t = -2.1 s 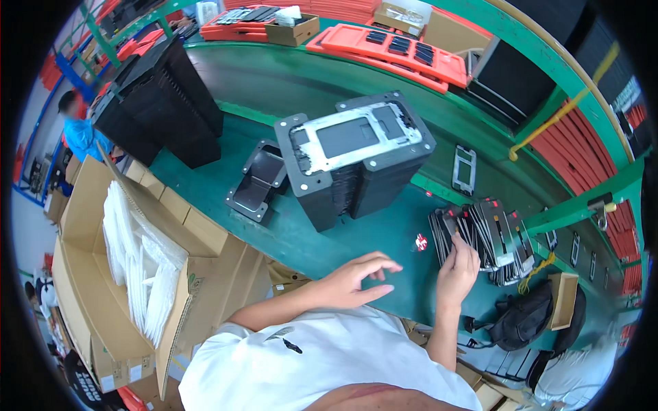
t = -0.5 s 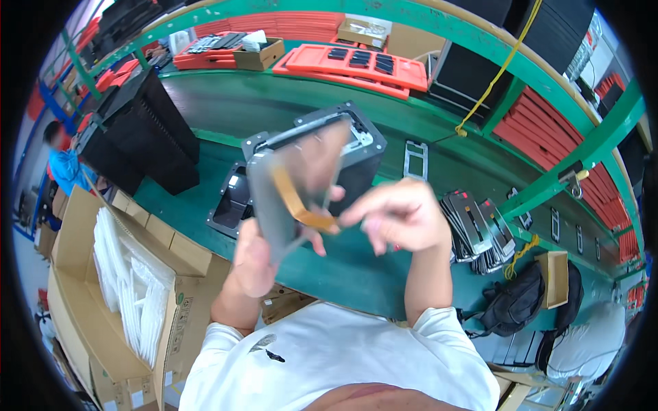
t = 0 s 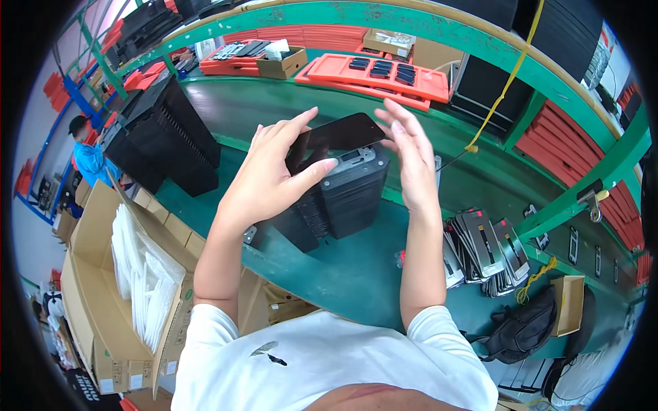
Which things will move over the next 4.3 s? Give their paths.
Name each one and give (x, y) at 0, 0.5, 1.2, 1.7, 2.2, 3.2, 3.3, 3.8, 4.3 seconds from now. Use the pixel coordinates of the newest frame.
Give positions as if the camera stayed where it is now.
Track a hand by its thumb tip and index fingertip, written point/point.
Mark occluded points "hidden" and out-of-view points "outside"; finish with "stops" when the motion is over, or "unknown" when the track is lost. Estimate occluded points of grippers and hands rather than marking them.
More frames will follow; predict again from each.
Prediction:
phone screen with metal back: (334, 141) (324, 151) (320, 160) (319, 159) (318, 160) (256, 199) (251, 203) (258, 202) (244, 208)
black plastic fixture tray: (339, 164) (339, 164) (339, 164) (339, 164) (317, 165) (257, 201) (251, 206) (258, 205) (244, 212)
silver phone frame: (437, 170) (437, 170) (437, 170) (437, 170) (437, 170) hidden hidden hidden (382, 101)
thin metal tool on yellow cord: (460, 156) (460, 156) (460, 156) (452, 191) (313, 226) (444, 144) stops
left hand: (326, 166)/(311, 110) (325, 176)/(307, 110) (278, 194)/(275, 157) (274, 195)/(277, 154) (295, 217)/(281, 155) (259, 225)/(238, 200) (257, 233)/(237, 209) (266, 232)/(236, 206) (276, 215)/(218, 158)
right hand: (398, 122)/(387, 101) (372, 141)/(365, 110) (388, 154)/(380, 128) (437, 186)/(423, 203) (350, 251)/(353, 266) (470, 126)/(447, 129) (450, 146)/(449, 150) (402, 143)/(407, 139) (395, 100)/(412, 106)

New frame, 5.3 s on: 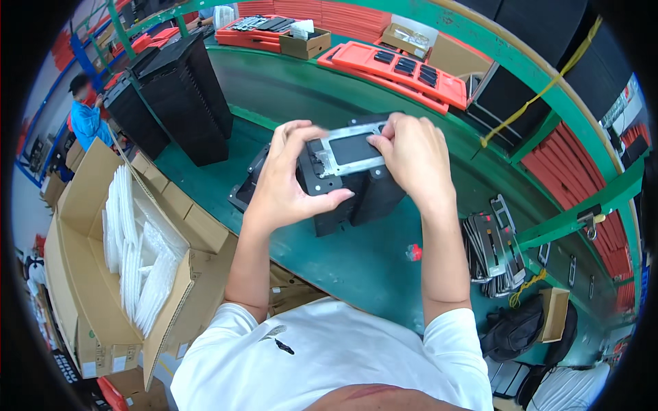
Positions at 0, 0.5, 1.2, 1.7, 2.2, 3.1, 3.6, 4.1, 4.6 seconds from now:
phone screen with metal back: hidden (450, 239) (399, 263) (346, 240) (352, 176) (371, 137) (368, 136) (360, 143) (359, 144)
thin metal tool on yellow cord: (478, 150) (478, 150) (478, 150) (478, 150) (478, 150) (478, 150) (478, 150) (478, 150) (456, 213)
left hand: (342, 195)/(324, 133) (238, 235)/(277, 229) (389, 292)/(396, 239) (334, 243)/(360, 228) (302, 223)/(349, 178) (368, 158)/(365, 97) (361, 163)/(354, 98) (314, 164)/(312, 133) (330, 203)/(328, 136)
right hand: (375, 139)/(391, 139) (443, 251)/(452, 241) (410, 265)/(408, 251) (405, 246)/(409, 244) (391, 269)/(369, 244) (407, 139)/(398, 112) (405, 145)/(397, 108) (424, 149)/(422, 127) (451, 213)/(434, 220)

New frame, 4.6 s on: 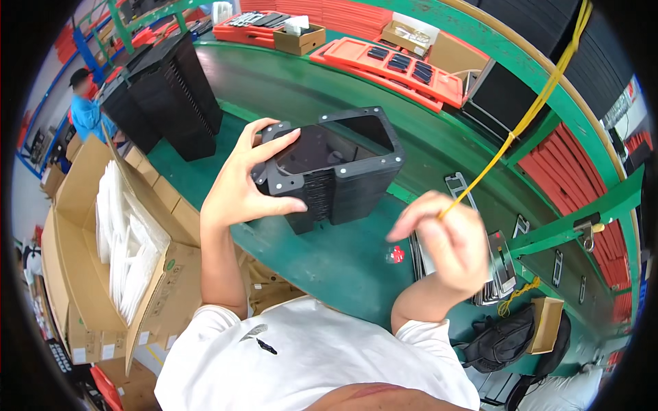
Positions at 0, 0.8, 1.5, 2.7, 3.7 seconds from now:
phone screen with metal back: (331, 145) (332, 146) (246, 143) (247, 174) (222, 184)
black plastic fixture tray: (332, 150) (335, 151) (247, 146) (247, 177) (221, 187)
silver phone frame: (460, 191) (460, 191) (460, 191) (429, 176) (362, 164)
thin metal tool on yellow cord: (432, 221) (332, 197) (465, 172) (492, 193) hidden
left hand: (299, 205)/(299, 136) (299, 202)/(299, 135) (237, 165)/(228, 143) (247, 209)/(223, 178) (317, 197)/(262, 107)
right hand: (422, 223)/(404, 229) (357, 242)/(357, 251) (470, 164)/(446, 168) (424, 160)/(426, 155) (393, 150)/(409, 149)

